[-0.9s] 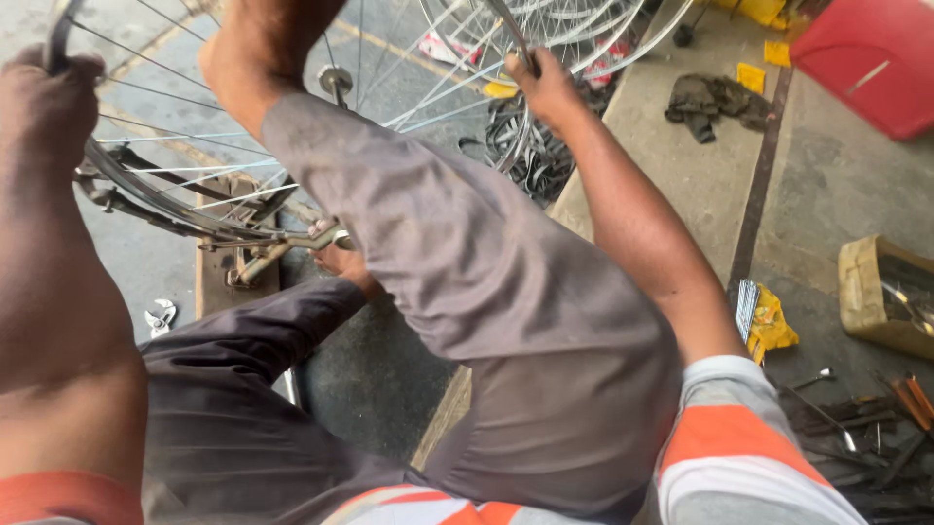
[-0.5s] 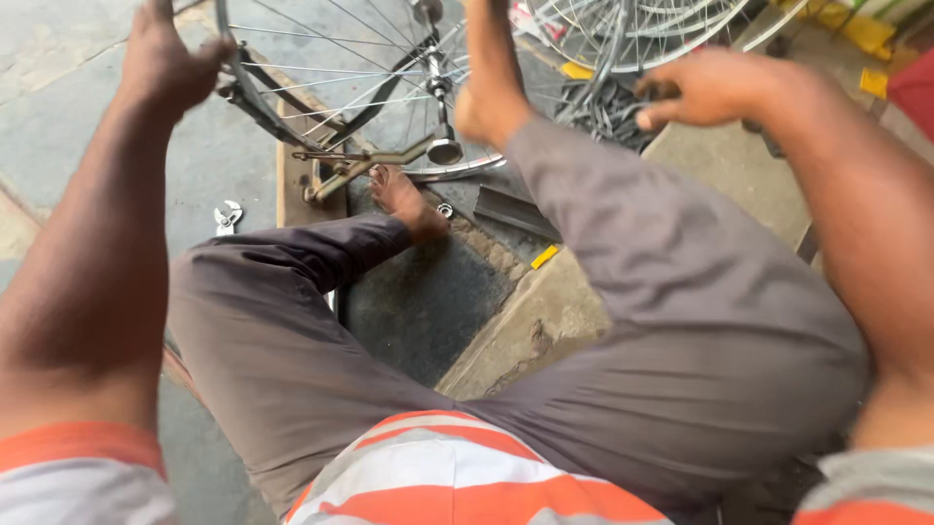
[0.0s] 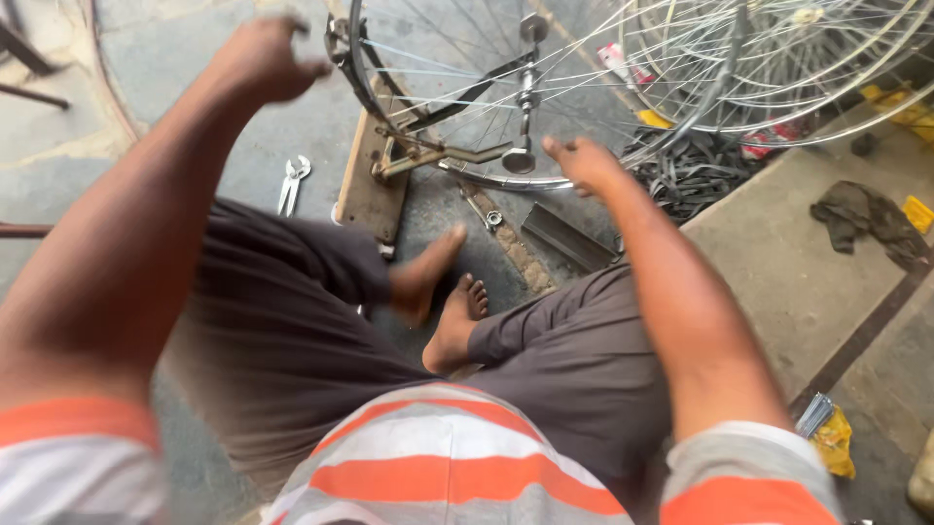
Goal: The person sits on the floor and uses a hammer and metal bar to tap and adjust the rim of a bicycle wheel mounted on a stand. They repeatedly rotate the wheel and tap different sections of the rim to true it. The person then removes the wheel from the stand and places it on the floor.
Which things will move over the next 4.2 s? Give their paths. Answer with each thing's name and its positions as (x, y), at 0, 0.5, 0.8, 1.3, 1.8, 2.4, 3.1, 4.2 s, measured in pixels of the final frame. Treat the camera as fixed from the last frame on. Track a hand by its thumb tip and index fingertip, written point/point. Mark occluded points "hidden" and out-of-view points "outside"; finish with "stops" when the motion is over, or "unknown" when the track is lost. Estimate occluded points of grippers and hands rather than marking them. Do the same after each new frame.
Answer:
spoked chrome bicycle wheel: (528, 80) (520, 63) (378, 60) (432, 111) (488, 138) (388, 150) (434, 160) (397, 143)
metal truing stand with wooden base: (382, 168) (387, 167) (456, 164) (478, 162) (424, 175) (475, 183) stops
small steel spanner: (476, 209) (476, 209) (476, 209) (476, 209) (476, 209) (476, 209) (510, 266) (515, 223)
left hand: (333, 69)/(303, 24) (360, 37)/(333, 8) (365, 128)/(351, 137) (465, 213)/(450, 222) (465, 246)/(437, 239) (456, 250)/(469, 252) (450, 246)/(454, 247) (442, 266)/(435, 253)
right hand: (546, 142)/(567, 153) (504, 132)/(511, 128) (506, 27)/(519, 27) (527, 64)/(530, 40) (554, 84)/(569, 60) (490, 211)/(490, 212) (523, 267)/(525, 266) (517, 255)/(526, 248)

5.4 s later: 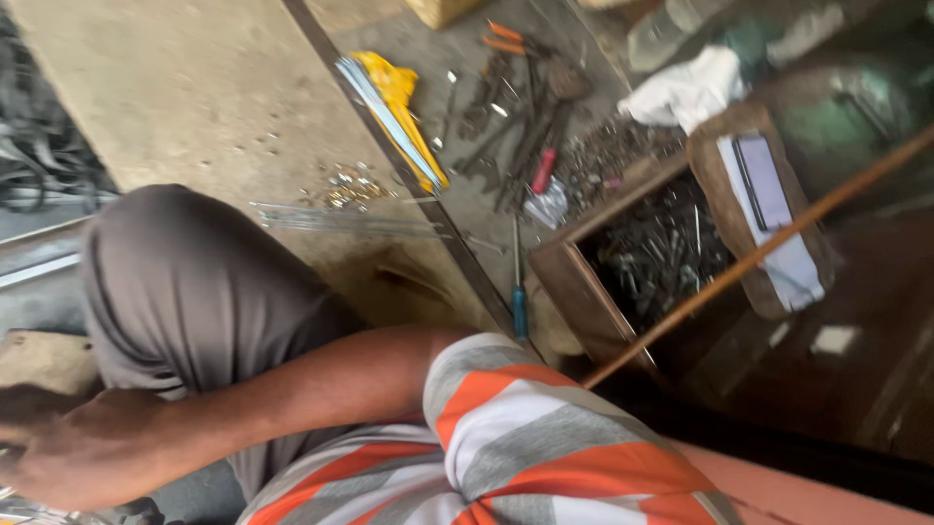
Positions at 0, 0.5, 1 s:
right hand: (31, 489)/(34, 480) (66, 423)/(69, 427) (44, 383)/(38, 383)

